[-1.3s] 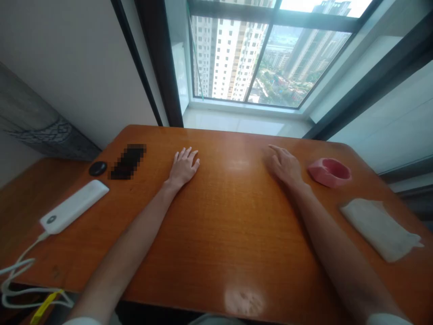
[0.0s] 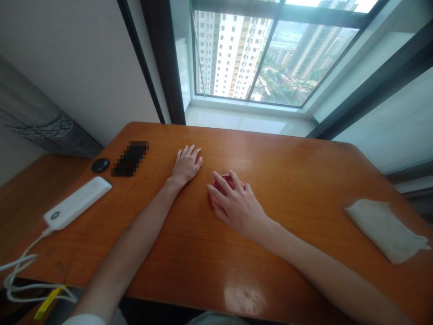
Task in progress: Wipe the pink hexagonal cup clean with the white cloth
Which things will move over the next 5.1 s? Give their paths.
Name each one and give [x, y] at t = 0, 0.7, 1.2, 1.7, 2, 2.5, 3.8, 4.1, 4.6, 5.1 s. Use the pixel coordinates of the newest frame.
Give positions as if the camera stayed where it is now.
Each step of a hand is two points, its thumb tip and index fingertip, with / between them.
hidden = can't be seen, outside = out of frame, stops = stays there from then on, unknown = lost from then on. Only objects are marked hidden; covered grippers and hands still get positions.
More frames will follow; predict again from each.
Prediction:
white cloth: [386, 230] [299, 247] [238, 259] [222, 252] [222, 252] [222, 252] [220, 255] [219, 274] [303, 176] [222, 194]

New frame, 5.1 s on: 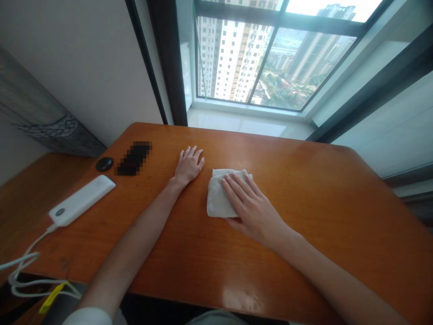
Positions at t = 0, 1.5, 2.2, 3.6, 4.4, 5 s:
pink hexagonal cup: hidden [229, 186] [234, 171] [237, 177] stops
white cloth: [227, 192] [240, 183] [250, 162] [250, 181] [252, 177] [253, 174]
left hand: [202, 159]/[202, 151] [212, 157]/[220, 148] [237, 187]/[244, 166] [240, 200]/[248, 165] [244, 194]/[244, 162] [241, 194]/[242, 162]
right hand: [227, 213]/[219, 182] [228, 183]/[239, 194] [250, 156]/[246, 166] [255, 156]/[239, 167] unknown

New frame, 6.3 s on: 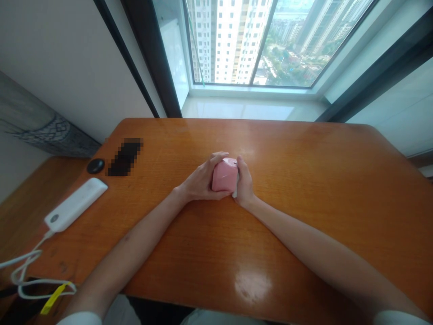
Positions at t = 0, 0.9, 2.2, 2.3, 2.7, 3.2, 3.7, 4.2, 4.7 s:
white cloth: [237, 186] [234, 189] [236, 190] [236, 190] [234, 191] [238, 172] [239, 169] [247, 185] [248, 186]
left hand: [228, 200]/[227, 155] [228, 189]/[225, 155] [230, 200]/[229, 160] [230, 195]/[228, 159] [227, 203]/[228, 156] [227, 188]/[227, 159] [214, 160]/[228, 158] [230, 203]/[228, 151] [231, 203]/[228, 155]
right hand: [240, 153]/[225, 166] [238, 156]/[227, 169] [238, 154]/[229, 170] [237, 155]/[229, 172] [235, 154]/[230, 171] [231, 159]/[226, 174] [232, 155]/[230, 173] [236, 153]/[232, 163] [233, 155]/[229, 164]

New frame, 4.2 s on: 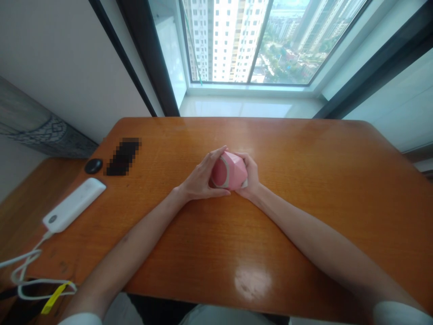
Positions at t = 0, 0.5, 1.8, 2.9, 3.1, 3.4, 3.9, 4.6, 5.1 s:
pink hexagonal cup: [229, 171] [228, 172] [227, 173] hidden hidden [242, 154] [245, 153] [230, 171] [223, 174]
white cloth: [245, 181] [246, 182] [241, 184] hidden hidden [256, 164] [259, 164] [244, 179] [239, 170]
left hand: [228, 200]/[225, 148] [229, 199]/[226, 152] [228, 196]/[227, 157] [217, 166]/[218, 153] [228, 183]/[230, 164] [248, 210]/[241, 175] [238, 205]/[249, 192] [227, 194]/[231, 160] [230, 195]/[223, 157]

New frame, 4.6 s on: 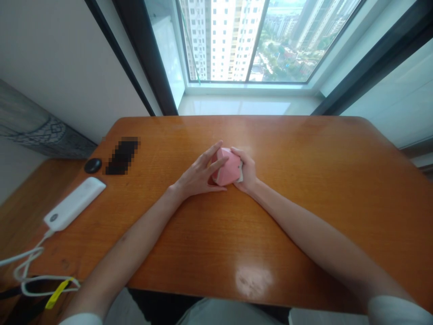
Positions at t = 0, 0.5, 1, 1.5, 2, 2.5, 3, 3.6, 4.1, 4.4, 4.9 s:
pink hexagonal cup: [227, 167] [220, 170] [223, 170] [224, 168] [219, 168] stops
white cloth: [240, 175] [235, 166] [234, 181] [235, 180] [233, 161] [233, 182] [233, 181] [232, 182] [233, 161] [233, 180] [234, 160]
left hand: [225, 190]/[227, 156] [228, 191]/[220, 154] [228, 191]/[224, 157] [229, 197]/[224, 152] [226, 182]/[217, 146] [227, 191]/[221, 153] [226, 194]/[223, 153] [226, 198]/[219, 148] [226, 181]/[218, 148] [225, 197]/[223, 151] [226, 187]/[218, 147]
right hand: [233, 144]/[230, 155] [226, 153]/[222, 170] [231, 145]/[225, 163] [232, 144]/[226, 161] [224, 149]/[223, 167] [226, 148]/[226, 166] [228, 145]/[225, 164] [226, 145]/[224, 166] [223, 148]/[223, 167] [224, 147]/[226, 164] [223, 148]/[225, 167]

